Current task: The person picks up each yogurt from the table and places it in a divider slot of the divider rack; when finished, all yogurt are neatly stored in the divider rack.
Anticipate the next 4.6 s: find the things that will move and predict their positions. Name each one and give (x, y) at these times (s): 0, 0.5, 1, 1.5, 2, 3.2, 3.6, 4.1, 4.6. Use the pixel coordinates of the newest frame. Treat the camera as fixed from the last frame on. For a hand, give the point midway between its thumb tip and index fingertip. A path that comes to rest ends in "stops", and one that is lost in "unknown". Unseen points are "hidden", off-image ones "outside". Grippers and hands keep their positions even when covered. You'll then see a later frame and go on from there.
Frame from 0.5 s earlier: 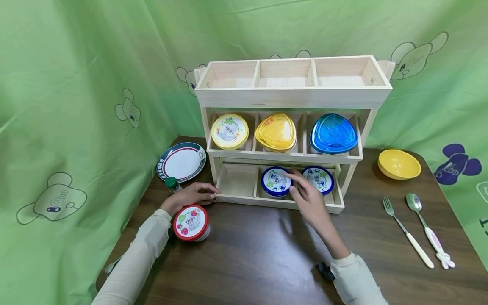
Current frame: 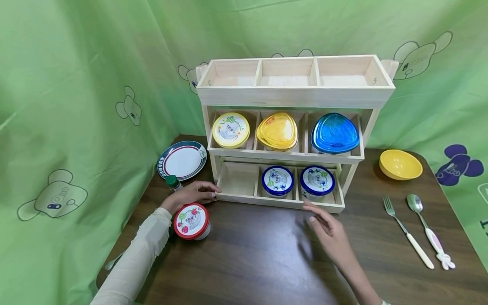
red-lidded yogurt cup: (193, 223) (193, 223) (193, 223) (193, 223) (192, 223) (258, 215) (242, 199) (233, 180) (231, 177)
right hand: (310, 214) (267, 225) (229, 227) (198, 227) (196, 226) (267, 217) (250, 198) (241, 178) (244, 178)

